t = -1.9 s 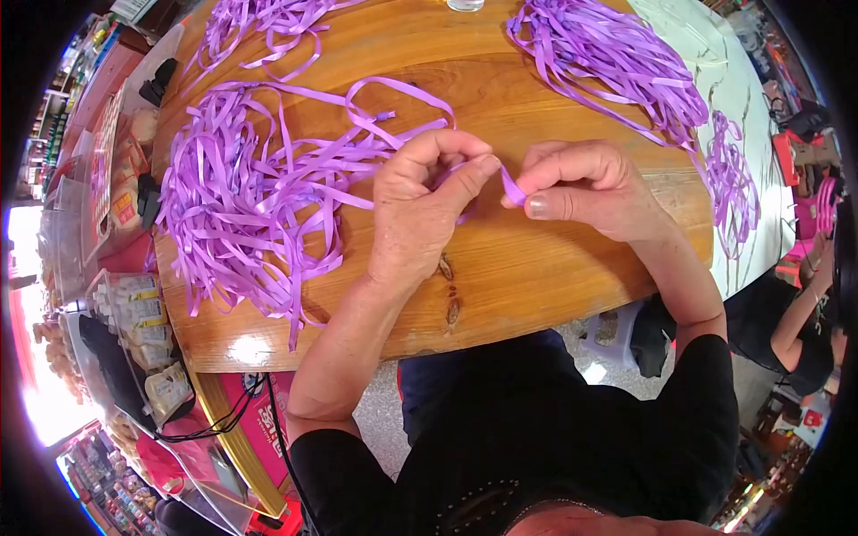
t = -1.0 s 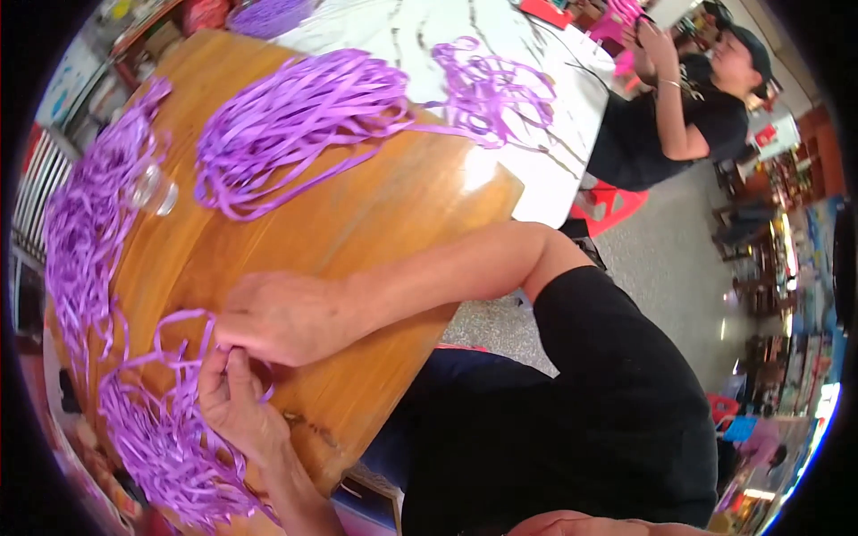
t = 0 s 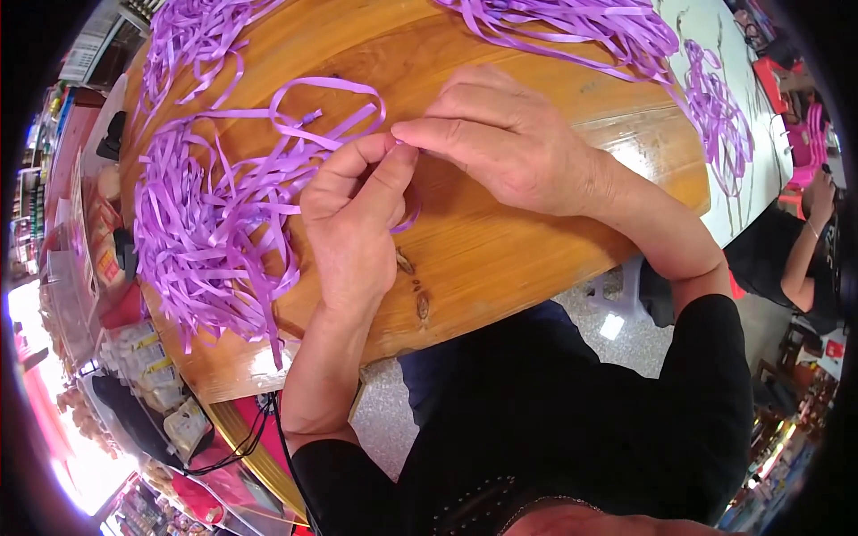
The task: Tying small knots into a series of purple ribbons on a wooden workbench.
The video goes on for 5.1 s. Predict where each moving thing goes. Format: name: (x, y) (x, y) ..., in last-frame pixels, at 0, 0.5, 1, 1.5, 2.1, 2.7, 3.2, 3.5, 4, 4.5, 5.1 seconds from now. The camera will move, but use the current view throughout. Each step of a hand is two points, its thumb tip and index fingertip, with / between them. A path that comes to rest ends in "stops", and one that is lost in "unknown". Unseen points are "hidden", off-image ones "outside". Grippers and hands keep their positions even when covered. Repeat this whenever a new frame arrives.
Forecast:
purple satin ribbon: (399, 142) (417, 132) (374, 111) (407, 118) (359, 115) (410, 136) (362, 99) (366, 105) (395, 103) (387, 131) (395, 148)
left hand: (404, 148)/(409, 141) (407, 143)/(406, 132) (358, 125)/(352, 126) (389, 137)/(377, 136) (350, 125)/(350, 125) (377, 131)/(370, 123) (365, 129)/(360, 118) (388, 127)/(381, 120) (400, 124)/(396, 120) (386, 133)/(390, 129) (393, 151)/(392, 139)
right hand: (445, 152)/(410, 131) (447, 143)/(415, 125) outside outside (374, 105)/(362, 97) (451, 141)/(440, 132) (393, 114)/(351, 99) (413, 125)/(364, 104) (416, 113)/(410, 98) (425, 124)/(400, 113) (430, 138)/(407, 126)

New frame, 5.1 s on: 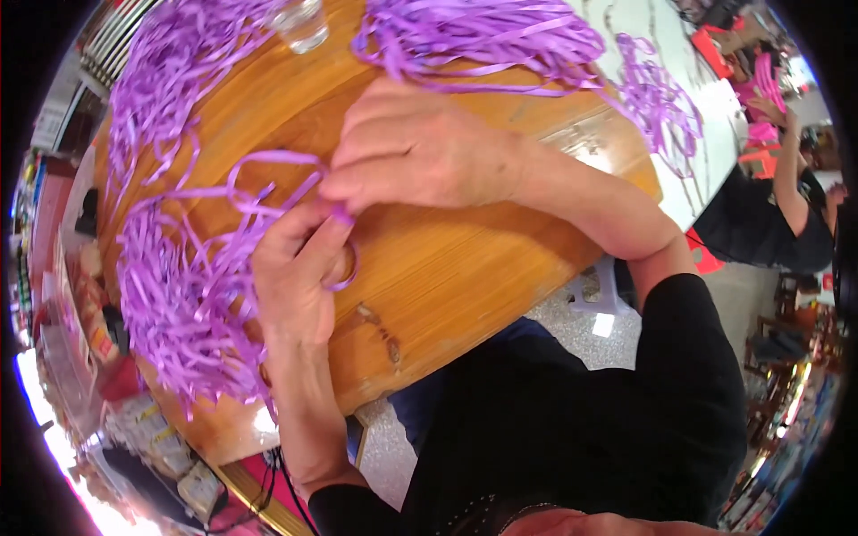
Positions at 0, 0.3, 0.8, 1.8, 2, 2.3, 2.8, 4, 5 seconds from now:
purple satin ribbon: (342, 214) (335, 196) (331, 194) (327, 201) (335, 195) (343, 185) (340, 186) (314, 214) (361, 235)
left hand: (341, 216)/(340, 204) (335, 200)/(331, 197) (333, 206)/(328, 195) (323, 216)/(324, 203) (327, 211)/(333, 199) (332, 214)/(331, 201) (327, 212)/(322, 201) (278, 246)/(281, 230) (72, 378)/(81, 368)
right hand: (370, 201)/(346, 196) (360, 182)/(351, 167) (356, 187)/(354, 191) (359, 193)/(343, 194) (362, 186)/(348, 184) (361, 162)/(349, 158) (360, 135)/(331, 111) (362, 318)/(276, 230) (492, 160)/(465, 156)

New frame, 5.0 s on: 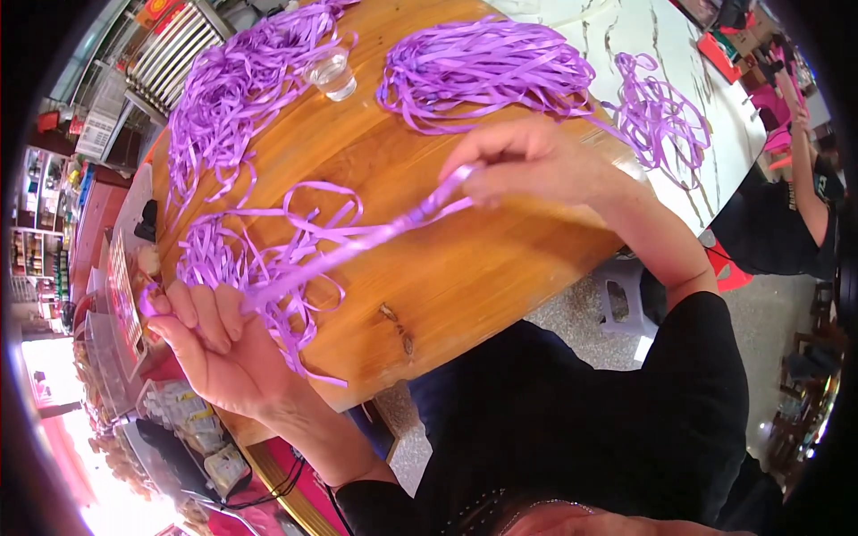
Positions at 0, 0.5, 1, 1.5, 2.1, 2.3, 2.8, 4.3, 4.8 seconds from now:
purple satin ribbon: (369, 241) (377, 221) (493, 167) (441, 189) (453, 194) (451, 199) (460, 206) (443, 192) (451, 199)
left hand: (151, 321)/(165, 312) (189, 296)/(174, 310) (471, 187)/(467, 171) (423, 198)/(416, 192) (443, 207)/(441, 197) (438, 208)/(439, 207) (440, 206)/(435, 196) (446, 210)/(440, 202) (455, 219)/(450, 207)
right hand: (471, 189)/(453, 187) (516, 145)/(500, 143) (485, 175)/(466, 155) (487, 181)/(476, 168) (471, 186)/(459, 178) (473, 192)/(456, 182) (481, 221)/(466, 220) (461, 206)/(449, 186) (469, 214)/(438, 191)

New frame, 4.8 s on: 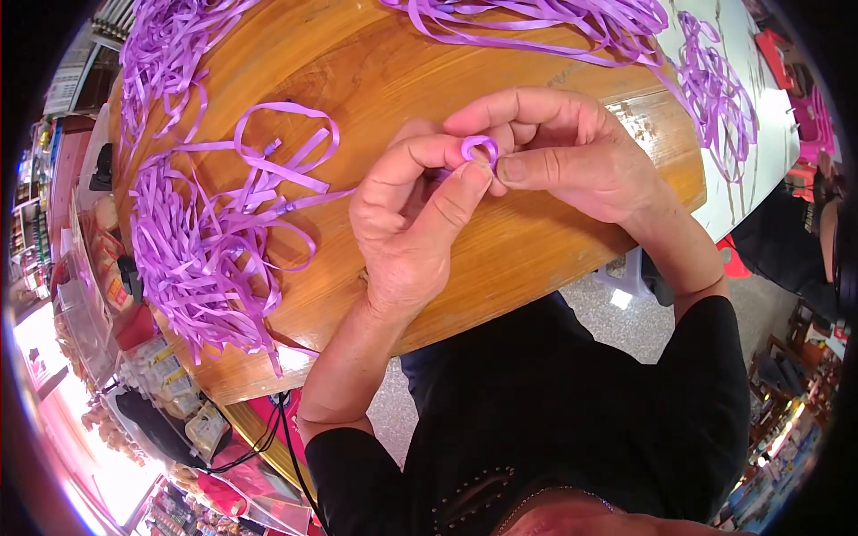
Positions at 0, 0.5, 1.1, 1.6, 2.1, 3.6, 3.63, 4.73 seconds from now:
purple satin ribbon: (477, 145) (464, 143) (447, 163) (437, 126) (439, 133) (469, 144) (470, 151) (465, 133)
left hand: (481, 175)/(477, 157) (457, 151)/(457, 134) (446, 153)/(446, 137) (440, 138)/(438, 127) (434, 147)/(434, 128) (455, 159)/(455, 146) (459, 161)/(461, 150) (454, 152)/(450, 144)
right hand: (504, 173)/(457, 129) (489, 147)/(464, 124) (496, 141)/(472, 124) (475, 140)/(476, 117) (464, 130)/(455, 124) (483, 158)/(446, 99) (484, 168)/(447, 113) (499, 123)/(490, 99)

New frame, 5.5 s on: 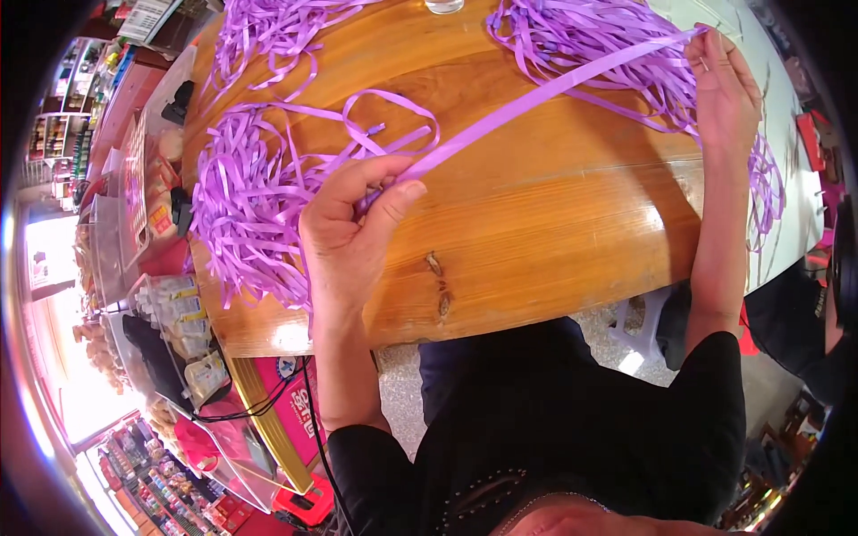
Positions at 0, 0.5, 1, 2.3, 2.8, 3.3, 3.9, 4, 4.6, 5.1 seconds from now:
purple satin ribbon: (496, 121) (468, 201) (512, 244) (491, 195) (469, 180) (487, 245) (492, 231) (501, 208) (486, 218) (489, 203)
left hand: (414, 184)/(407, 166) (458, 216)/(457, 207) (510, 252)/(503, 250) (243, 310)/(246, 301) (204, 272)/(222, 267) (366, 229)/(382, 208) (468, 217)/(464, 191) (486, 219)/(474, 186) (504, 226)/(492, 206) (487, 213)/(480, 195)
right hand: (725, 46)/(714, 30) (534, 207)/(513, 141) (541, 250)/(531, 220) (777, 127)/(768, 106) (777, 107)/(767, 88) (600, 143)/(577, 95) (531, 197)/(501, 152) (530, 205)/(499, 146) (522, 224)/(500, 188) (520, 210)/(498, 176)

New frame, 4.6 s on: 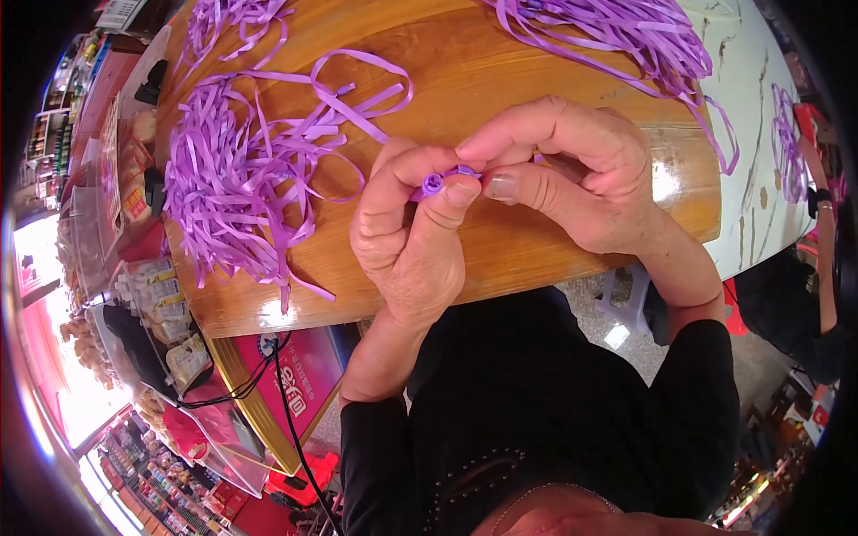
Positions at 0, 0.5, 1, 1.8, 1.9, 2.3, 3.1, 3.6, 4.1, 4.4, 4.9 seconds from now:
purple satin ribbon: (453, 177) (457, 162) (460, 163) (475, 164) (476, 165) (477, 167) (478, 169) (475, 171) (471, 174) stops
left hand: (474, 186)/(460, 164) (456, 173)/(448, 153) (452, 176)/(445, 162) (470, 180)/(456, 158) (472, 180)/(457, 157) (477, 181)/(469, 164) (483, 179)/(474, 164) (473, 182)/(463, 162) stops
right hand: (495, 183)/(466, 142) (492, 168)/(465, 130) (498, 162)/(481, 145) (501, 156)/(487, 140) (502, 156)/(488, 142) (500, 159)/(486, 147) (499, 164)/(488, 149) (495, 176)/(482, 149) (489, 181)/(481, 147) stops

